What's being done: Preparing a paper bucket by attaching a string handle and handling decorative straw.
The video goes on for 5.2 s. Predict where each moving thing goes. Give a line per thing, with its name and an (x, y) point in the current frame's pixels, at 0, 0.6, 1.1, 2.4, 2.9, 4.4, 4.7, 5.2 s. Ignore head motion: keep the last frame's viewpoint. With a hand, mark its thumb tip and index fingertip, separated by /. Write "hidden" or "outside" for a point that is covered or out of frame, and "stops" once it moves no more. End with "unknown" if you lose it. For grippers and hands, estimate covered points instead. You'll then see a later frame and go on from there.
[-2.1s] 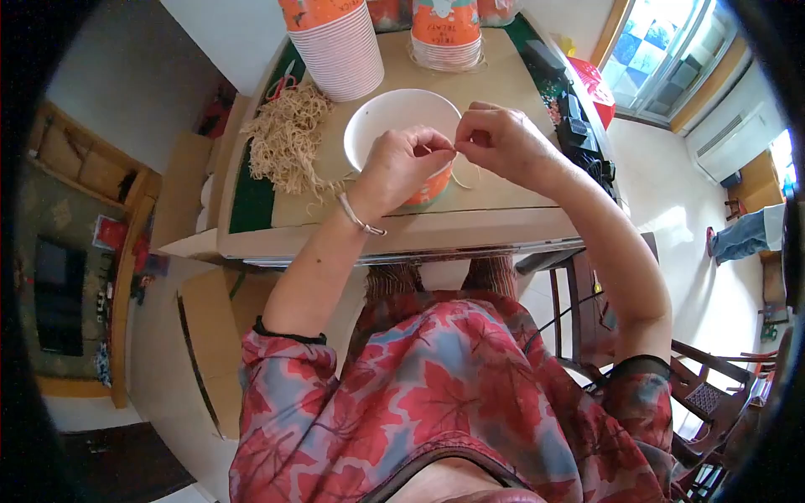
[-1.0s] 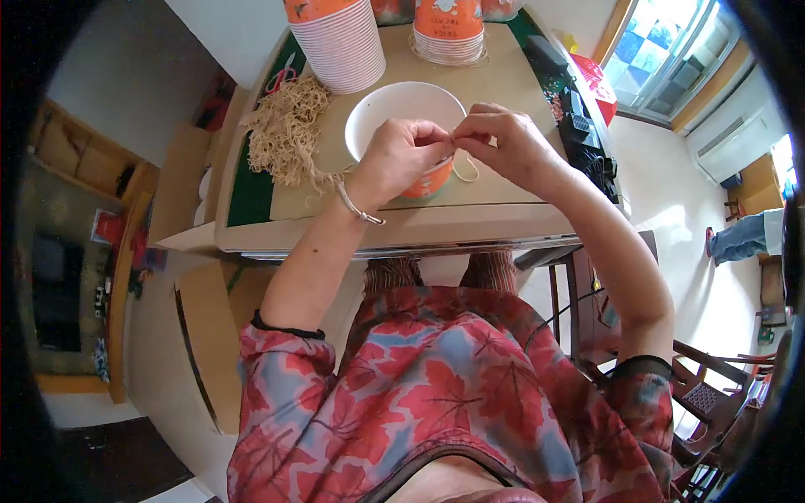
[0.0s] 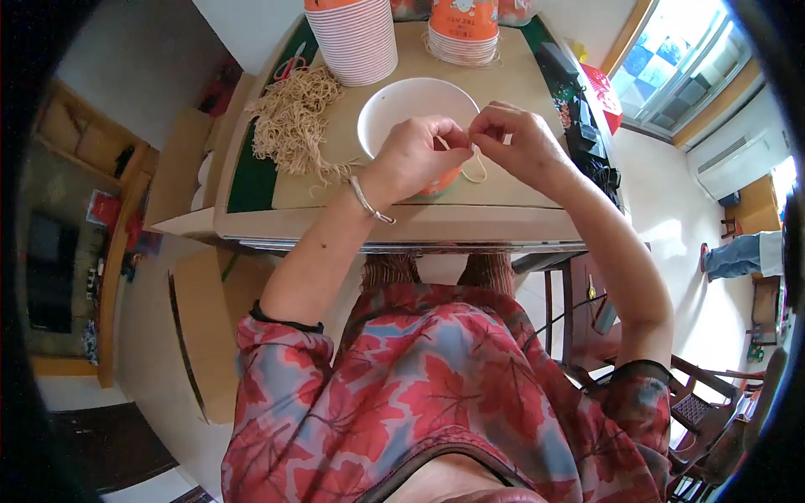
right hand: (477, 139)/(477, 134) (472, 146)/(471, 140) (477, 146)/(477, 146) (472, 143)/(469, 141) (477, 136)/(470, 139) (483, 152)/(479, 140) stops

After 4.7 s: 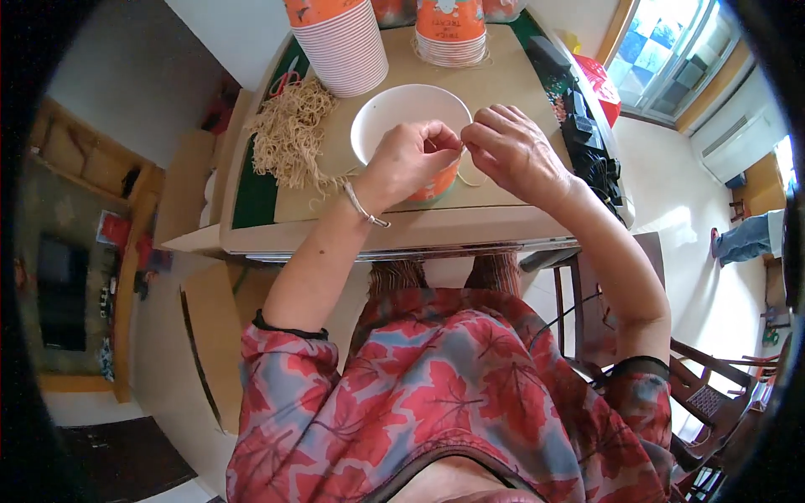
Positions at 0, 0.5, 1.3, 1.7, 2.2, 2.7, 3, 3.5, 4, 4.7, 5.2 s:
beige string handle: (459, 170) (457, 172) (461, 163) (464, 163) (464, 164) (481, 152) (480, 152) (476, 152) (487, 144) (495, 115) (471, 78)
left hand: (458, 154)/(454, 150) (462, 151)/(457, 150) (459, 146)/(455, 146) (463, 157)/(459, 152) (465, 157)/(460, 155) (464, 160)/(461, 154) (467, 162)/(462, 154) (470, 162)/(466, 156) (470, 162)/(467, 156) (434, 175)/(435, 165) (462, 187)/(462, 177)
right hand: (476, 154)/(472, 142) (475, 155)/(475, 143) (479, 157)/(481, 151) (481, 158)/(483, 151) (478, 160)/(482, 153) (500, 130)/(503, 109) (506, 138)/(501, 131) (493, 136)/(496, 130) (506, 134)/(509, 134) (527, 88)/(529, 84) (479, 17)/(459, 5)

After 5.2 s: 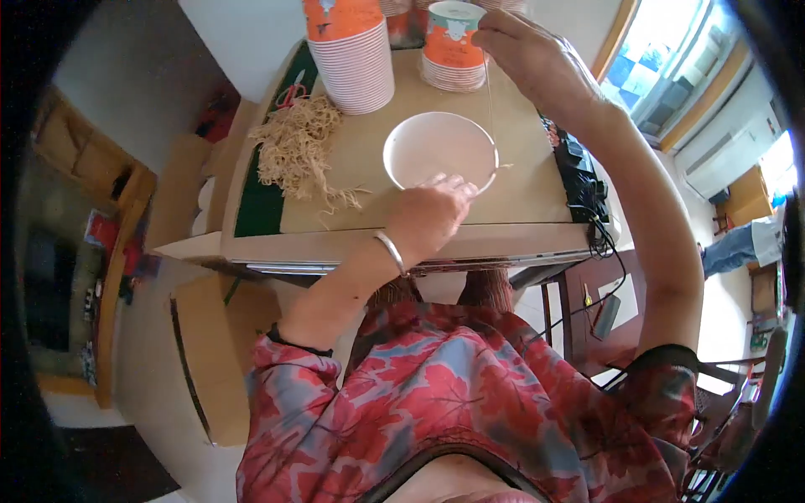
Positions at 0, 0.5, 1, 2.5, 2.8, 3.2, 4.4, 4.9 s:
orange paper bucket with white interior: (440, 156) (454, 155) (456, 153) (456, 153) (456, 153) (456, 153) (458, 131) (457, 129)
beige string handle: (489, 107) (399, 101) (442, 146) (478, 180) (470, 185) (463, 187) (492, 118) (493, 126)
left hand: (471, 204)/(470, 195) (498, 194)/(493, 183) (383, 161)/(385, 164) (371, 172)/(382, 175) (381, 178)/(398, 184) (378, 162)/(395, 164) (422, 149)/(429, 149) (433, 177)/(442, 175)
right hand: (501, 53)/(485, 40) (389, 88)/(373, 81) (406, 109)/(396, 120) (407, 223)/(394, 210) (406, 230)/(395, 218) (412, 228)/(405, 217) (497, 181)/(486, 172) (445, 184)/(439, 159)

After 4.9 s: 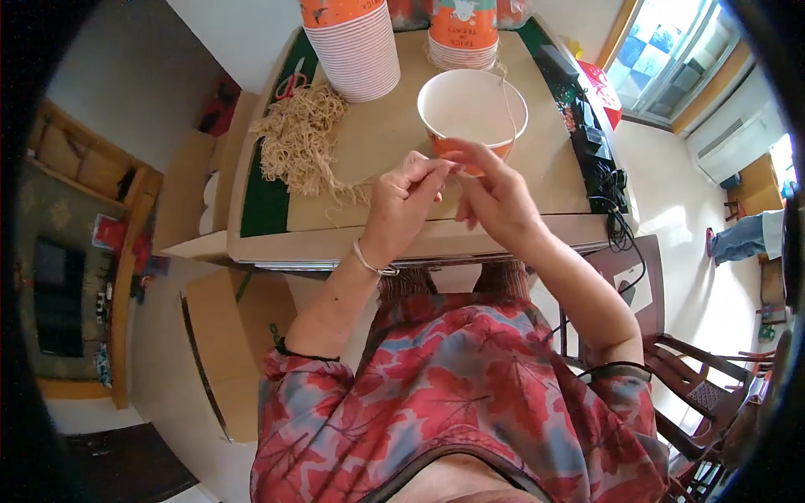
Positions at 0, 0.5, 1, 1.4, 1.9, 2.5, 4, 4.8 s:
beige string handle: (511, 116) (508, 121) (511, 121) (510, 122) (514, 123) (465, 162) (492, 96) (479, 91)
left hand: (448, 172)/(457, 169) (444, 175)/(454, 168) (418, 156)/(442, 187) (446, 171)/(439, 193) (439, 176)/(441, 184) (434, 141)/(438, 131) (474, 158)/(474, 155) (477, 158)/(479, 154)
right hand: (461, 179)/(454, 152) (448, 180)/(447, 171) (456, 183)/(456, 184) (454, 187)/(454, 186) (460, 189)/(463, 188) (470, 169)/(474, 171) (487, 161)/(484, 163) (492, 146)/(488, 159)

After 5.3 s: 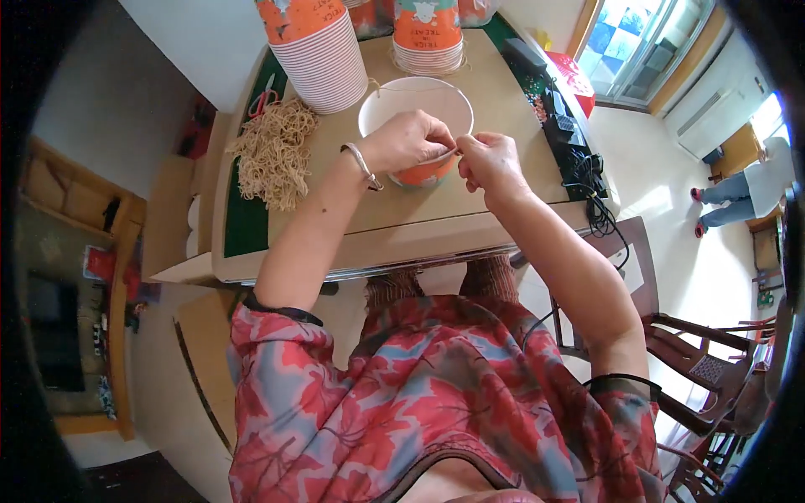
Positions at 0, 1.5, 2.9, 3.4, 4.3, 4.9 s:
orange paper bucket with white interior: (416, 128) (404, 132) (393, 142) (391, 141) (388, 146) (383, 148)
beige string handle: (440, 88) (428, 86) (413, 100) (420, 98) (429, 136) (433, 142)
left hand: (443, 153)/(447, 149) (442, 149)/(444, 147) (426, 138)/(434, 123) (435, 143)/(432, 142) (424, 137)/(423, 139) (426, 137)/(428, 142)
right hand: (460, 141)/(455, 155) (453, 137)/(451, 151) (443, 137)/(447, 152) (442, 137)/(446, 154) (456, 153)/(463, 149) (436, 133)/(436, 133)

